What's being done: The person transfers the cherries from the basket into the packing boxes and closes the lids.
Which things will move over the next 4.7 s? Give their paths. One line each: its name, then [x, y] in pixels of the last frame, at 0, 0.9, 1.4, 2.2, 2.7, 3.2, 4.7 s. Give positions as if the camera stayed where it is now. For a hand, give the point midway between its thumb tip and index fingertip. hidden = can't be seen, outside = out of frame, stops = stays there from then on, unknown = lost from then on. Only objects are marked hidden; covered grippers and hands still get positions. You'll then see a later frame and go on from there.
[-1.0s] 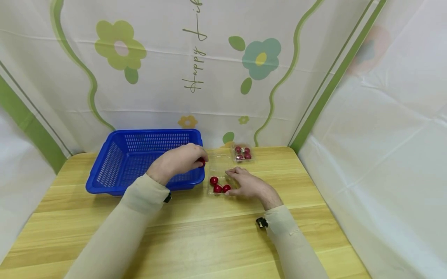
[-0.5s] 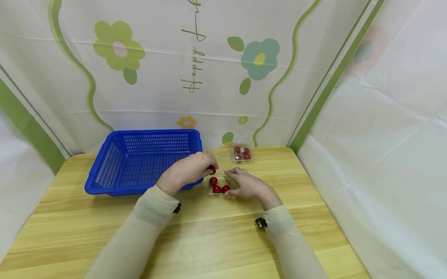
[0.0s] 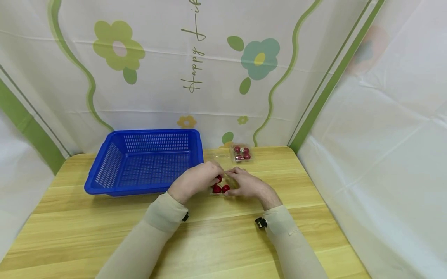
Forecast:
left hand: [220, 181] [222, 186] [218, 199] [218, 207] stops
right hand: [224, 184] [224, 184] [226, 187] [226, 172] [220, 164] [217, 163] [222, 154]

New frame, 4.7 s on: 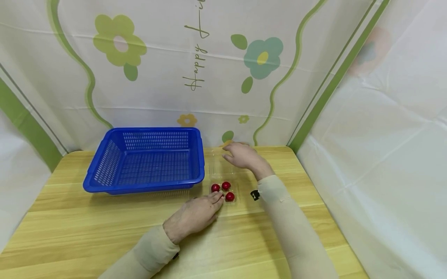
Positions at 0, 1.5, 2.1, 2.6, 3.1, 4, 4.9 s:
left hand: [219, 209] [220, 209] [215, 209] [205, 206] [207, 204] [211, 193] [210, 191]
right hand: [223, 153] [225, 170] [223, 180] [221, 187] [223, 194] [223, 194] [233, 188]

